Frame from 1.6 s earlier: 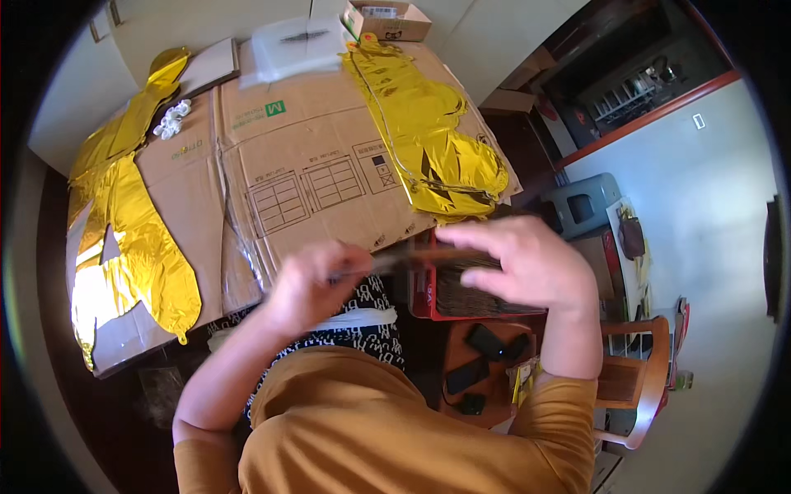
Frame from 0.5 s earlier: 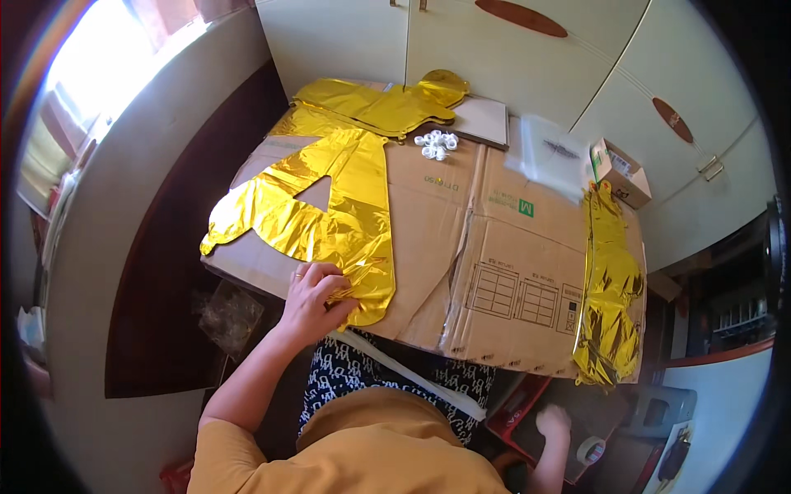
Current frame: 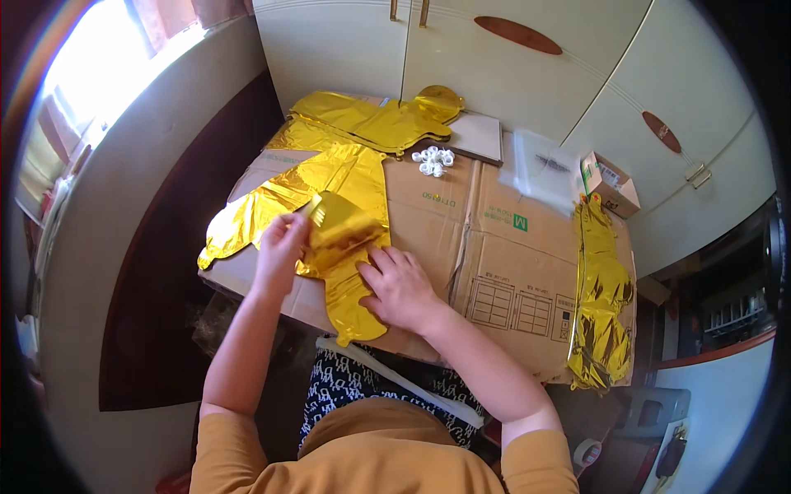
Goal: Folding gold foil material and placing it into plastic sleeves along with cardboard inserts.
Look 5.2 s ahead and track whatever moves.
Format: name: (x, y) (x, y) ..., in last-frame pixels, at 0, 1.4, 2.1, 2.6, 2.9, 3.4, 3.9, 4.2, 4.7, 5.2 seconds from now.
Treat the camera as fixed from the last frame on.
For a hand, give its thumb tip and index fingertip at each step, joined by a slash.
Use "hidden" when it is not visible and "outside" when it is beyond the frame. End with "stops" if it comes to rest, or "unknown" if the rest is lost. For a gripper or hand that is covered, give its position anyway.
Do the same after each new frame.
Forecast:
gold foil letter A balloon: (328, 210) (484, 260) (486, 264) (505, 240) stops
gold foil letter B balloon: (603, 296) (603, 296) (603, 296) (603, 296) (592, 295) (591, 299) (594, 298) (604, 292) (687, 373) (697, 472)
left hand: (302, 216)/(306, 221) (467, 295)/(463, 255) (441, 304)/(439, 254) (498, 282)/(519, 251) (520, 267)/(532, 249) (578, 264)/(580, 249) (576, 264)/(579, 247) (595, 265)/(596, 250) (573, 317)/(576, 271) (620, 269)/(603, 231)
right hand: (363, 297)/(366, 271) (531, 305)/(532, 287) (538, 348)/(535, 329) (595, 266)/(598, 269) (582, 247)/(590, 252) (593, 249)/(594, 253) (604, 246)/(603, 250) (636, 268)/(633, 263) (692, 401)/(701, 388) unknown

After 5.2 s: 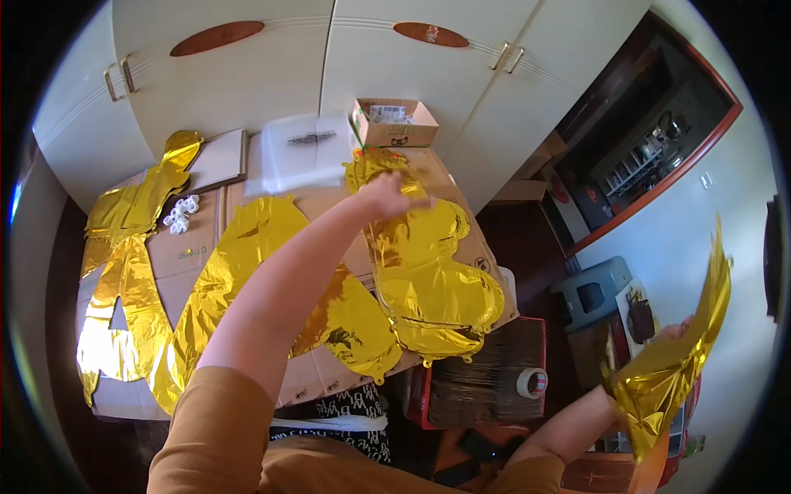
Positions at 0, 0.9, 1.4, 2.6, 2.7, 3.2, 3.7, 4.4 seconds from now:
gold foil letter B balloon: (674, 364) (304, 174) (317, 310) (299, 286) stops
gold foil curved letter balloon: (142, 198) (142, 198) (142, 198) (140, 198) (142, 198) (145, 190) (147, 192) (162, 185)
left hand: (429, 206)/(398, 175) (307, 329)/(345, 292) (257, 352)/(230, 292) (178, 194)/(178, 189) (180, 197)/(180, 193) (167, 173)/(169, 171) (181, 194)/(185, 186) (165, 167)/(163, 172)
right hand: (696, 358)/(702, 332) (386, 111)/(329, 128) (295, 207)/(290, 197) (222, 182)/(224, 174) (204, 177)/(205, 170) (197, 178)/(195, 174) (196, 176)/(193, 174) (184, 190)/(188, 185)

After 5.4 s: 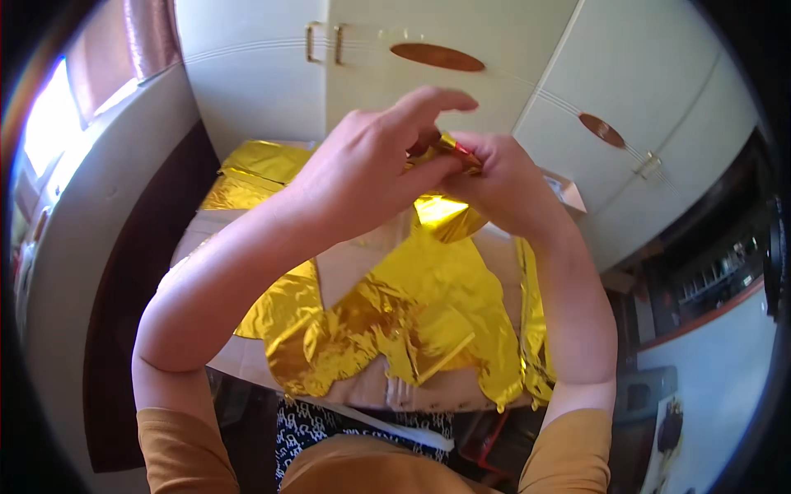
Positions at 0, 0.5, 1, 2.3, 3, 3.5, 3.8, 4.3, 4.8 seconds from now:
gold foil letter B balloon: (451, 303) (451, 303) (464, 311) (471, 361) stops
gold foil curved letter balloon: (445, 191) (534, 197) (529, 184) (520, 156) (442, 329) (439, 333) (441, 327) (436, 327) (441, 322)
left hand: (443, 160)/(464, 102) (414, 310)/(418, 289) (446, 370)/(469, 356) (422, 360)/(428, 324) (392, 360)/(403, 317) (397, 343)/(405, 306) (410, 339)/(416, 305) (413, 352)/(424, 320) (412, 360)/(424, 325)
right hand: (427, 177)/(424, 138) (609, 200)/(613, 195) (568, 160)/(575, 155) (567, 123)/(569, 120) (463, 398)/(455, 388) (453, 407)/(444, 396) (462, 403)/(457, 393) (458, 409)/(454, 399) (510, 401)/(515, 385)

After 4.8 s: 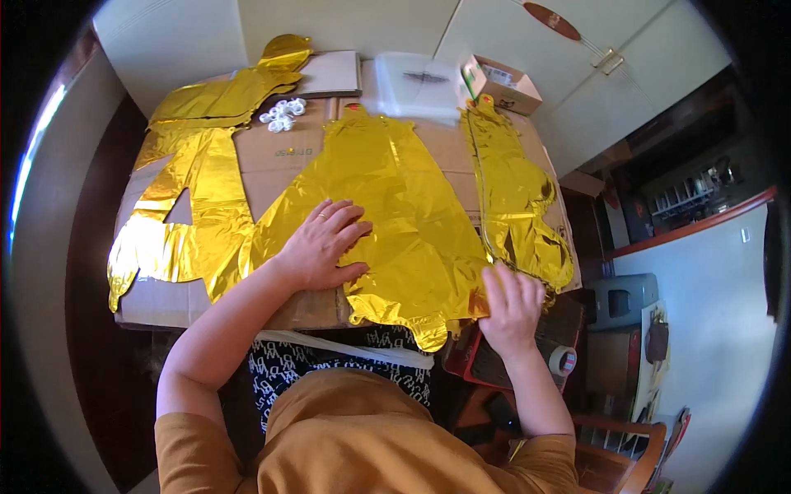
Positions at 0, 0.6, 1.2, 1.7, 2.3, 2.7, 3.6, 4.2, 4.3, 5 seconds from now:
gold foil letter A balloon: (309, 198) (309, 198) (317, 214) (341, 208) stops
gold foil letter B balloon: (414, 247) (428, 258) (402, 252) (419, 253) (428, 256) (423, 257) (405, 258) (402, 247) (402, 237) (404, 239)
left hand: (362, 267)/(369, 224) (360, 265)/(370, 224) (317, 244)/(321, 208) (372, 264)/(382, 227) (380, 271)/(393, 234) (382, 282)/(396, 247) (364, 278)/(401, 246) (409, 275)/(432, 253) (407, 284)/(429, 258) (403, 285)/(426, 261)
right hand: (482, 301)/(484, 281) (462, 312)/(452, 309) (444, 322)/(439, 317) (456, 324)/(452, 316) (457, 319)/(452, 314) (463, 319)/(468, 308) (422, 301)/(420, 275) (418, 306)/(418, 275) (421, 310)/(420, 275) (430, 327)/(421, 309)

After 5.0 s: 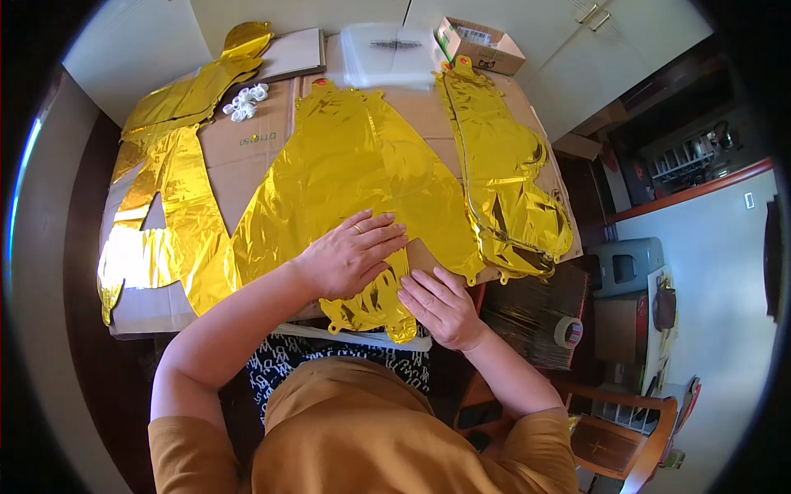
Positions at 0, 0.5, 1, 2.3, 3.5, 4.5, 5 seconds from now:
gold foil letter A balloon: (303, 204) (303, 204) (336, 180) (324, 174) (319, 181) (312, 218) (306, 214)
gold foil letter B balloon: (377, 216) (373, 213) (376, 200) (363, 199) (357, 201) (359, 213) (353, 208)
left hand: (383, 266)/(405, 237) (364, 216)/(376, 188) (359, 210)/(364, 185) (358, 210)/(362, 186) (337, 152)/(349, 129) (286, 240)/(289, 204) (284, 246)/(283, 211)
right hand: (416, 308)/(404, 290) (420, 308)/(405, 291) (414, 165)/(434, 149) (391, 181)/(379, 160) (384, 194)/(377, 163) stops

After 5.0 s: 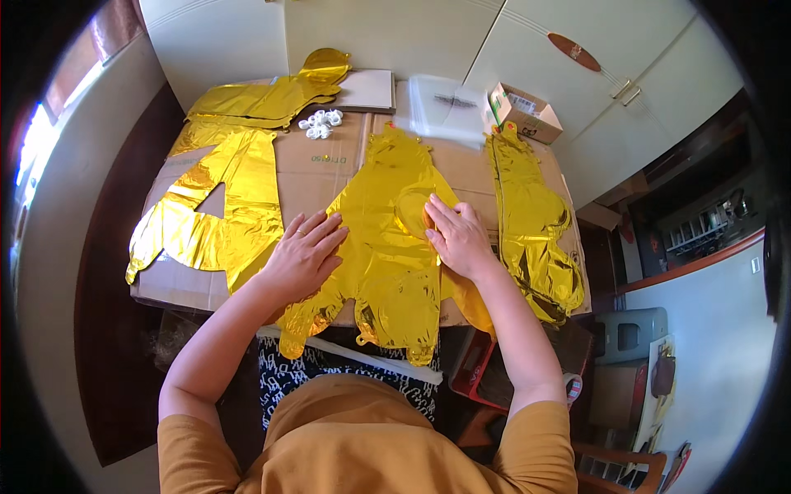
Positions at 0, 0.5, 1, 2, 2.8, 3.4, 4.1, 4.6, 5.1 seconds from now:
gold foil letter A balloon: (371, 235) (379, 239) (389, 234) (383, 238) (380, 238) (386, 242) (384, 244) (375, 248) (353, 252)
gold foil letter B balloon: (402, 241) (402, 246) (397, 259) stops
left hand: (337, 260)/(343, 229) (378, 239)/(380, 192) unknown
right hand: (431, 234)/(431, 205) (431, 233)/(430, 204) (465, 241)/(473, 227) (449, 293)/(448, 274) (430, 258)/(436, 226) (424, 269)/(435, 230) (425, 282)/(435, 239) (413, 260)/(431, 220) unknown

